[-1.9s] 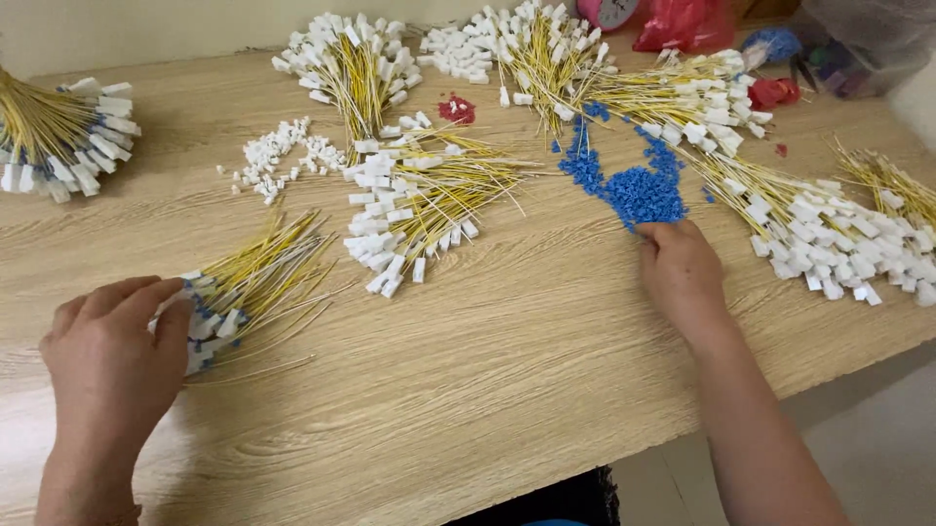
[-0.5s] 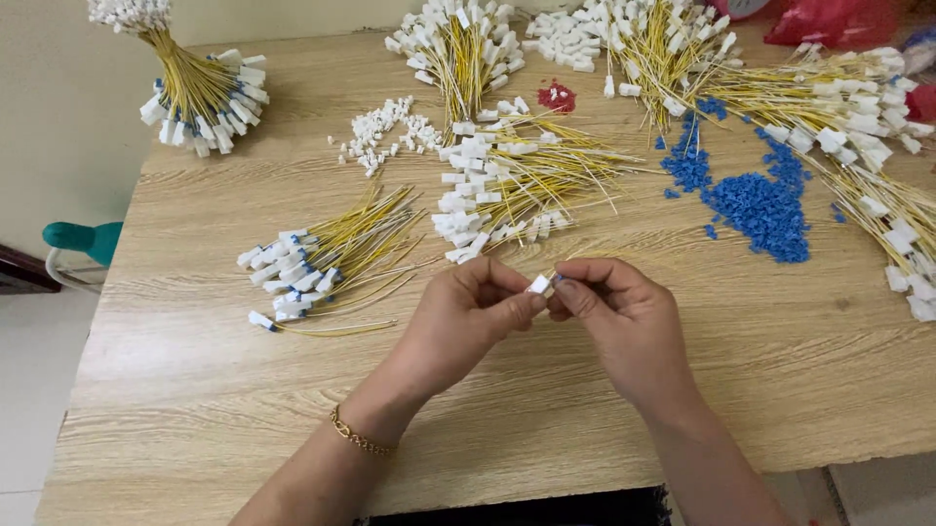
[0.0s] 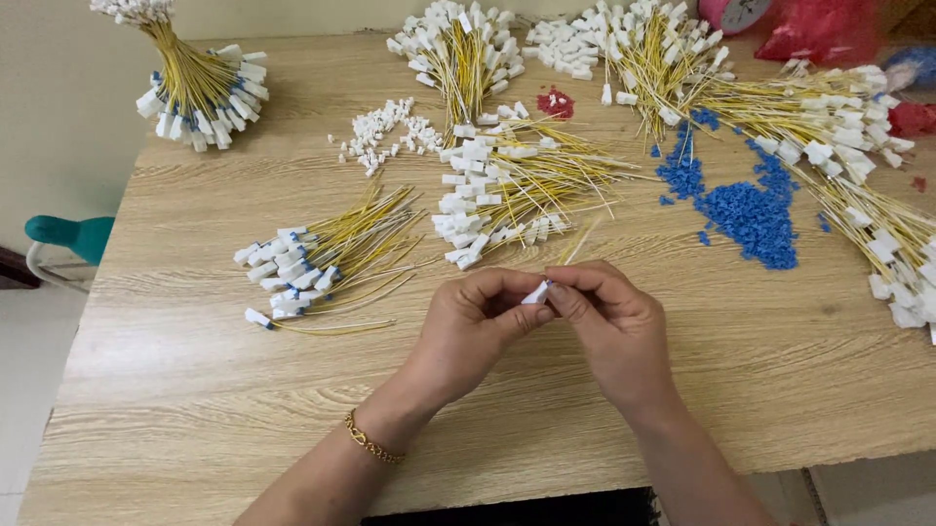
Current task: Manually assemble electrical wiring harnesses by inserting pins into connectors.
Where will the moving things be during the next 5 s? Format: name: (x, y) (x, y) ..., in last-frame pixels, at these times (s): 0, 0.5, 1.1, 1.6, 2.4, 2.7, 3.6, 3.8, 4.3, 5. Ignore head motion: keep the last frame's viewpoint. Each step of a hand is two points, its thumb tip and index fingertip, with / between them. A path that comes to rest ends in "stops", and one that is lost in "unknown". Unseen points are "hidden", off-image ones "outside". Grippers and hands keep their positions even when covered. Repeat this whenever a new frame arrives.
white connector with yellow wires: (538, 292) (526, 289) (291, 245) hidden hidden hidden hidden hidden hidden hidden
white connector with yellow wires: hidden hidden hidden hidden (540, 308) (545, 307) (530, 299) (472, 262) (313, 240) (349, 300)
small blue plastic clip: (548, 283) (529, 286) hidden hidden hidden hidden hidden hidden hidden hidden
left hand: (543, 309)/(551, 290) (527, 303)/(534, 281) (300, 254)/(291, 226) (493, 264)/(469, 248) (543, 327)/(547, 311) (555, 325)/(557, 307) (538, 311)/(542, 291) (471, 276)/(478, 253) (326, 241)/(317, 219) (473, 276)/(456, 274)
right hand: (558, 292)/(549, 277) (552, 299)/(537, 280) (700, 234)/(718, 242) (668, 270)/(655, 259) (564, 307)/(557, 298) (564, 306)/(555, 295) (544, 321)/(533, 293) (588, 279)/(587, 253) (664, 211)/(675, 203) (584, 291)/(580, 291)

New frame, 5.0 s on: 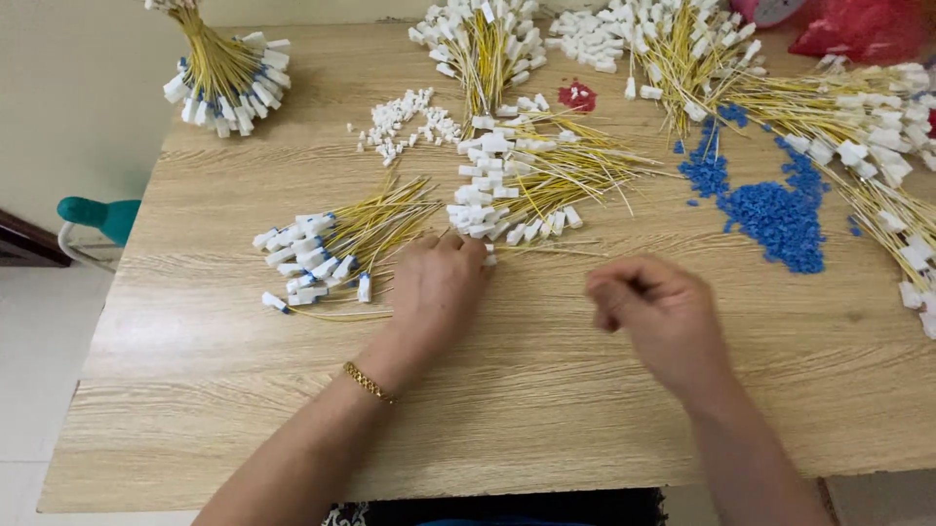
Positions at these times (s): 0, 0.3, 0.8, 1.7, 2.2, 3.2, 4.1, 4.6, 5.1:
white connector with yellow wires: hidden (539, 292) (560, 299) (317, 246) hidden hidden hidden hidden hidden
white connector with yellow wires: (491, 253) (491, 253) (491, 253) (491, 253) (498, 251) (560, 293) (556, 292) (546, 287) (343, 282)
small blue plastic clip: hidden (570, 296) (569, 292) (324, 248) hidden hidden hidden hidden hidden
left hand: (489, 266)/(473, 264) (531, 305)/(526, 294) (566, 317)/(568, 301) (323, 254)/(319, 235) (487, 267)/(484, 256) (556, 304)/(568, 296) (553, 308)/(558, 290) (541, 296)/(554, 279) (340, 287)/(342, 277)
right hand: (602, 284)/(598, 284) (579, 307)/(570, 292) (579, 301)/(571, 283) (690, 202)/(703, 193) (669, 225)/(669, 226) (579, 293)/(573, 289) (570, 293)/(565, 284) (556, 302)/(554, 284) (704, 302)/(701, 285)

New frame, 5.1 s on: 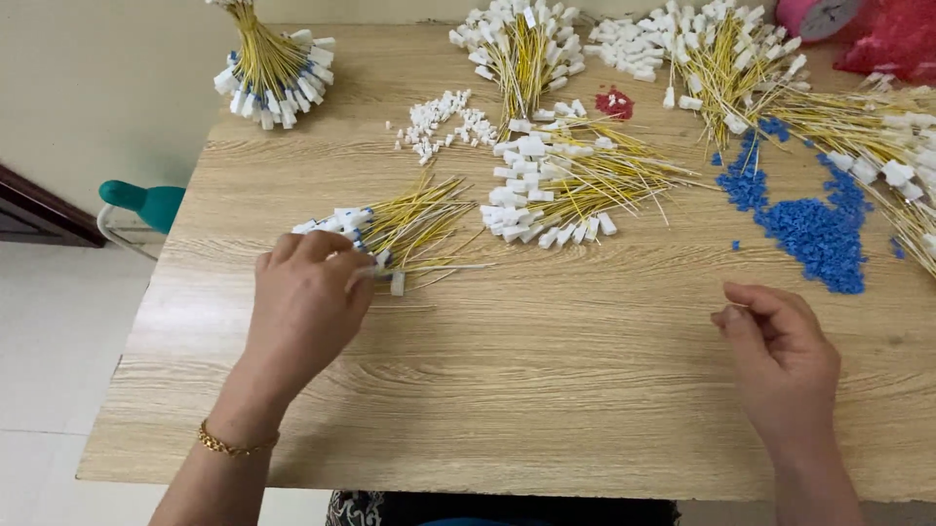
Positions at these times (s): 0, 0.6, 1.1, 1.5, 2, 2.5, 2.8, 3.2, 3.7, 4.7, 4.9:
pile of wired connectors with blue clips: (392, 231) (365, 229) (330, 246) stops
white connector with yellow wires: hidden hidden hidden hidden (549, 133) (556, 220) (562, 232) (549, 227) (533, 286) (514, 299) (514, 299)
left hand: (368, 278)/(370, 268) (368, 253)/(353, 205) (476, 233)/(472, 196) (539, 146)/(547, 129) (552, 136)/(550, 124) (564, 228)/(567, 212) (573, 244)/(573, 224) (562, 238)/(566, 218) (544, 287)/(546, 276) (549, 156)/(546, 152) (552, 156)/(543, 148)
right hand: (734, 312)/(733, 293) (767, 281)/(769, 265) (727, 227)/(739, 235) (725, 229)/(741, 231) (738, 211)/(737, 198) (580, 222)/(574, 212) (583, 227)/(577, 217) (575, 241)/(559, 218) (742, 147)/(746, 135) (745, 124)/(755, 122) (709, 122)/(713, 108)

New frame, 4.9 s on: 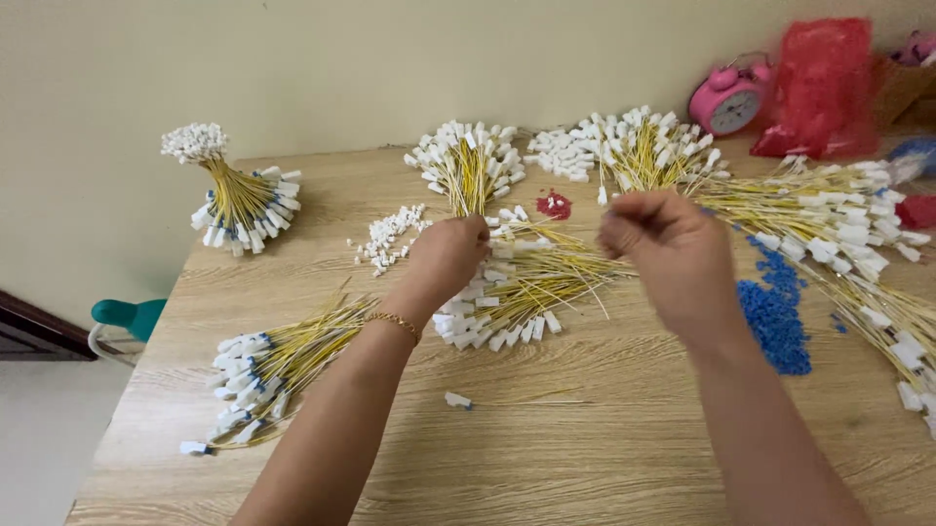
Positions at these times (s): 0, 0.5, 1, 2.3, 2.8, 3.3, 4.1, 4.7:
white connector with yellow wires: hidden (487, 289) (481, 294) (463, 374) (465, 400) stops
left hand: (488, 250)/(480, 242) (489, 298)/(500, 275) (484, 309)/(485, 279) (464, 384)/(476, 367) (457, 337)/(457, 327) (497, 267)/(491, 261) (476, 294)/(495, 292) (478, 299)/(496, 293)
right hand: (610, 222)/(611, 210) (500, 286)/(492, 278) (491, 297)/(485, 283) (665, 250)/(671, 248) (663, 255)/(670, 255) (619, 216)/(625, 212) (514, 282)/(510, 269) (497, 297)/(495, 290)

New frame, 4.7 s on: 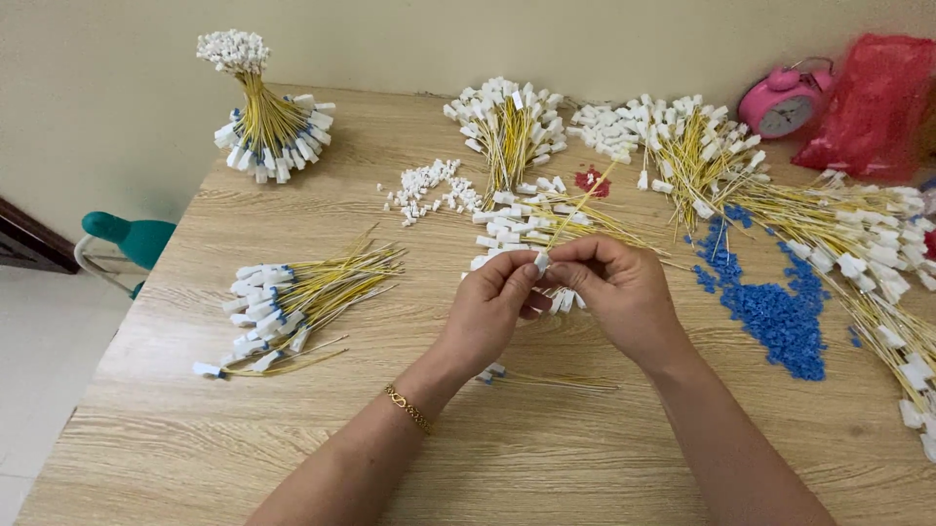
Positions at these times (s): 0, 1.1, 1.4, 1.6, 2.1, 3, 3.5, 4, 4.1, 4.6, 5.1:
white connector with yellow wires: (541, 263) (547, 262) (547, 264) (543, 264) (539, 262) (519, 298) (495, 353) stops
left hand: (531, 268)/(546, 265) (547, 275)/(559, 265) (549, 279)/(557, 260) (548, 278)/(554, 257) (538, 274)/(545, 252) (518, 302)/(528, 290) (508, 290)/(509, 287) (514, 253)/(511, 241) (512, 252)/(510, 240) (531, 263)/(531, 252) (529, 265)/(521, 261)
right hand: (555, 268)/(552, 261) (561, 261)/(557, 252) (562, 259)/(555, 251) (558, 260)/(552, 250) (549, 274)/(543, 251) (694, 209)/(688, 193) (597, 260)/(602, 255) (590, 271)/(597, 269) (593, 273)/(599, 271) (603, 278)/(598, 268) (645, 218)/(645, 220)

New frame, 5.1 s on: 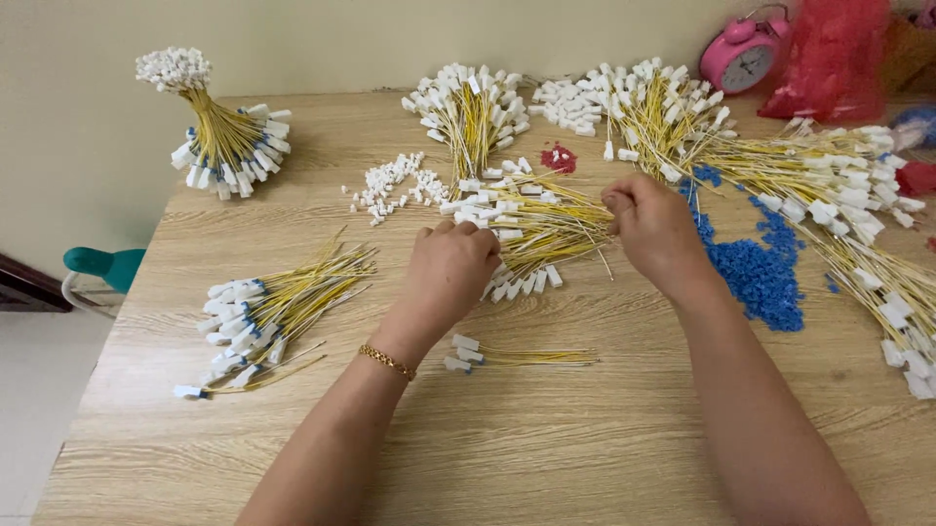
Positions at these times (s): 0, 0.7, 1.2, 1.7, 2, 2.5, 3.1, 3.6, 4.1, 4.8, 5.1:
white connector with yellow wires: hidden (502, 263) (507, 254) (507, 256) (504, 256) (495, 259) (514, 360) (501, 347) stops
small blue plastic clip: hidden hidden (511, 247) (508, 248) (503, 249) (498, 256) (505, 311) (511, 352) stops
left hand: (496, 258)/(489, 254) (496, 277)/(507, 254) (489, 265)/(505, 253) (500, 272)/(507, 251) (494, 266)/(504, 248) (482, 267)/(493, 250) (507, 361)/(510, 352) (501, 287)/(499, 272) (514, 267)/(508, 257) (493, 262)/(510, 253) (483, 254)/(507, 261)
right hand: (606, 195)/(607, 197) (503, 261)/(500, 253) (517, 253)/(505, 240) (515, 256)/(505, 244) (505, 266)/(494, 245) (562, 219)/(559, 207) (670, 244)/(683, 237) (679, 239)/(692, 237) (684, 235)/(683, 225) (630, 190)/(623, 180) (527, 256)/(521, 248)

